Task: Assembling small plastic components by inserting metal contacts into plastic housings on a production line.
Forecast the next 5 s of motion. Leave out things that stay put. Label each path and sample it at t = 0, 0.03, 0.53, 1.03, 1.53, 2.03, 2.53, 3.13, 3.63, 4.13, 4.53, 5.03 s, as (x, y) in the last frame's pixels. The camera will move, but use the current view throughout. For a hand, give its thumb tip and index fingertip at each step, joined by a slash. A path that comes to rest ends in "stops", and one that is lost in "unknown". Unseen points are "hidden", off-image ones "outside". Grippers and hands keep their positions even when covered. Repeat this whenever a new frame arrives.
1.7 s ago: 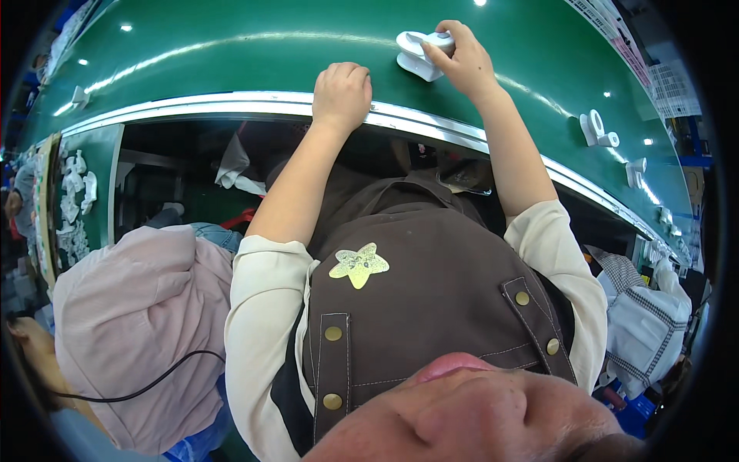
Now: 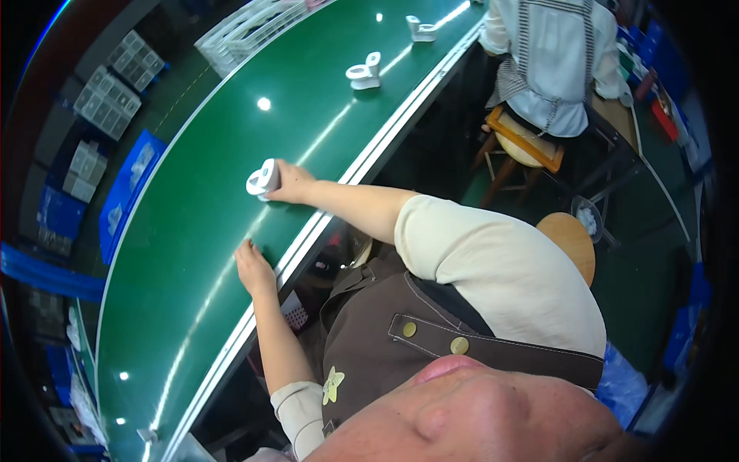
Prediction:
white toy toilet: (264, 180) (265, 178) (249, 214) (253, 219) (261, 216) (263, 215) (259, 217) (262, 213) (263, 212) stops
black and gold battery: hidden hidden (254, 250) (243, 253) (252, 245) (254, 244) (249, 239) (252, 235) (254, 234) stops
left hand: (254, 246)/(250, 241) (254, 246)/(250, 241) (260, 239)/(237, 228) (251, 241)/(227, 236) (256, 233)/(238, 228) (257, 235)/(243, 230) (255, 233)/(243, 230) (259, 234)/(235, 230) (260, 233)/(237, 229) (262, 232)/(240, 226) stops
right hand: (268, 194)/(275, 152) (267, 192)/(277, 156) (251, 208)/(259, 206) (259, 205)/(262, 209) (267, 194)/(266, 207) (270, 194)/(269, 206) (264, 205)/(269, 198) (269, 200)/(273, 196) (271, 199)/(275, 194) (275, 195)/(278, 191) stops

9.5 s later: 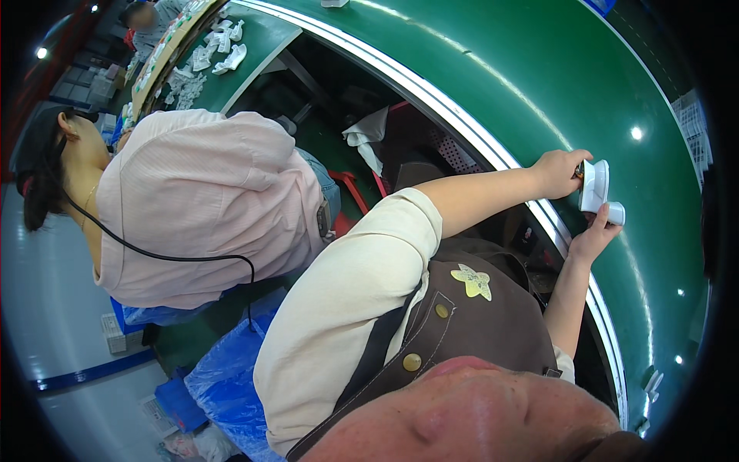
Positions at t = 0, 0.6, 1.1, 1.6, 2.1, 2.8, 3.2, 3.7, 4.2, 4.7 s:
white toy toilet: (597, 189) (597, 192) (598, 195) (598, 197) (598, 200) (631, 217) stops
white toy toilet: (335, 2) (335, 2) (335, 2) (335, 2) (335, 2) (335, 2) (335, 2) (364, 1) (575, 63) (582, 135)
black and gold battery: (578, 171) (578, 171) (580, 172) (580, 173) (580, 173) (573, 162) (558, 140) (533, 109) (502, 77) (528, 124)
right hand: (605, 205)/(609, 205) (606, 206)/(609, 206) (606, 207)/(610, 207) (608, 208)/(612, 208) (608, 209)/(614, 209) (608, 216)/(641, 237) (563, 207)/(567, 190) (561, 207)/(564, 190) (582, 161)/(567, 139) (578, 152)/(565, 137)

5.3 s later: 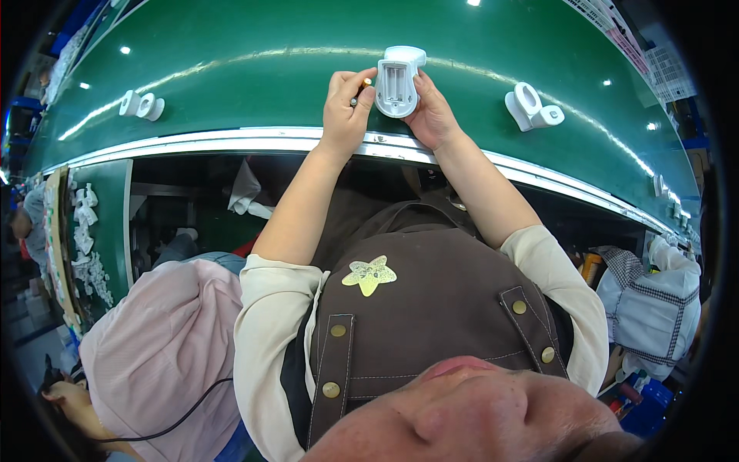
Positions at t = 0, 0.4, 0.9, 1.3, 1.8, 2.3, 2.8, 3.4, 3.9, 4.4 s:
white toy toilet: (397, 82) (399, 88) (392, 88) (382, 82) (356, 86) (333, 88) (326, 80) (346, 68) (477, 170) (394, 89)
black and gold battery: (364, 85) (388, 86) (385, 87) (384, 80) (365, 83) hidden hidden (399, 70) hidden hidden
black and gold battery: (354, 99) (357, 103) (360, 107) (345, 94) (333, 94) (333, 88) (364, 75) (406, 60) hidden hidden
left hand: (378, 90)/(376, 73) (387, 104)/(393, 95) (386, 105)/(363, 73) (350, 99)/(349, 79) (337, 100)/(343, 76) (342, 99)/(344, 92) (344, 105)/(345, 78) (325, 96)/(305, 72) (343, 109)/(334, 91) (347, 107)/(341, 93)
right hand: (418, 73)/(404, 64) (415, 76)/(394, 67) (413, 76)/(390, 65) (409, 70)/(393, 58) (390, 70)/(377, 57) (365, 75)/(360, 61) (367, 67)/(350, 63) (422, 55)/(384, 33) (549, 131)/(468, 77) (491, 91)/(416, 21)

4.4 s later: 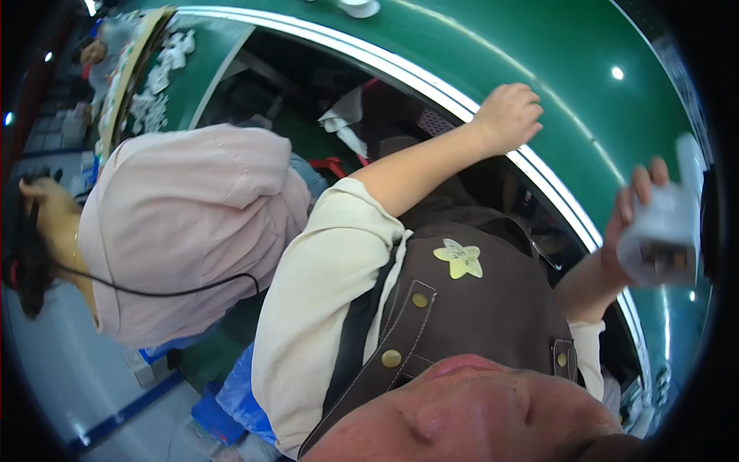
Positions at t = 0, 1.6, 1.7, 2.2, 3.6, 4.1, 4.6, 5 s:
white toy toilet: (665, 225) (630, 153) (631, 152) (625, 175) stops
black and gold battery: hidden hidden hidden hidden hidden (486, 59) (443, 42) (407, 31)
left hand: (537, 128)/(539, 113) (578, 144)/(579, 138) (575, 137)/(575, 134) (495, 70)/(499, 56) (475, 61)/(469, 53) (487, 69)/(485, 60) (474, 63)/(488, 54) (419, 33)/(403, 14)
right hand: (681, 256)/(677, 168) (608, 156)/(614, 147) (606, 155)/(610, 144) (593, 147)/(594, 136) unknown

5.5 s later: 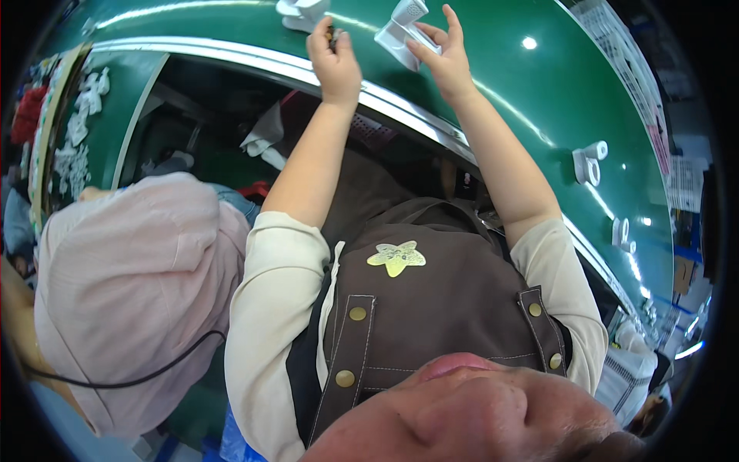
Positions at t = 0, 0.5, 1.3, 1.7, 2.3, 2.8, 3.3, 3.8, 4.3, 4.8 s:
white toy toilet: (404, 35) (506, 109) (500, 115) (494, 108) (484, 103) (488, 100) (488, 101) (485, 101) (476, 91) (535, 94)
black and gold battery: (333, 37) (368, 37) (458, 97) (448, 102) (448, 96) (455, 94) (450, 94) (451, 100) (483, 105) (523, 114)
black and gold battery: hidden hidden (443, 102) (438, 101) (431, 99) (426, 85) (446, 94) (453, 86) (451, 92) (531, 117)
left hand: (346, 34)/(332, 19) (375, 42)/(371, 31) (460, 111)/(461, 97) (452, 111)/(448, 101) (452, 116)/(451, 90) (438, 97)/(437, 68) (447, 102)/(455, 86) (455, 92)/(464, 83) (450, 110)/(457, 84) (389, 37)/(375, 12)
right hand: (411, 33)/(437, 7) (505, 104)/(470, 84) (490, 109)/(476, 83) (485, 113)/(490, 93) (483, 107)/(478, 86) (487, 102)/(477, 80) (484, 100)/(473, 76) (478, 98)/(461, 76) (469, 92)/(451, 77) (552, 126)/(520, 80)

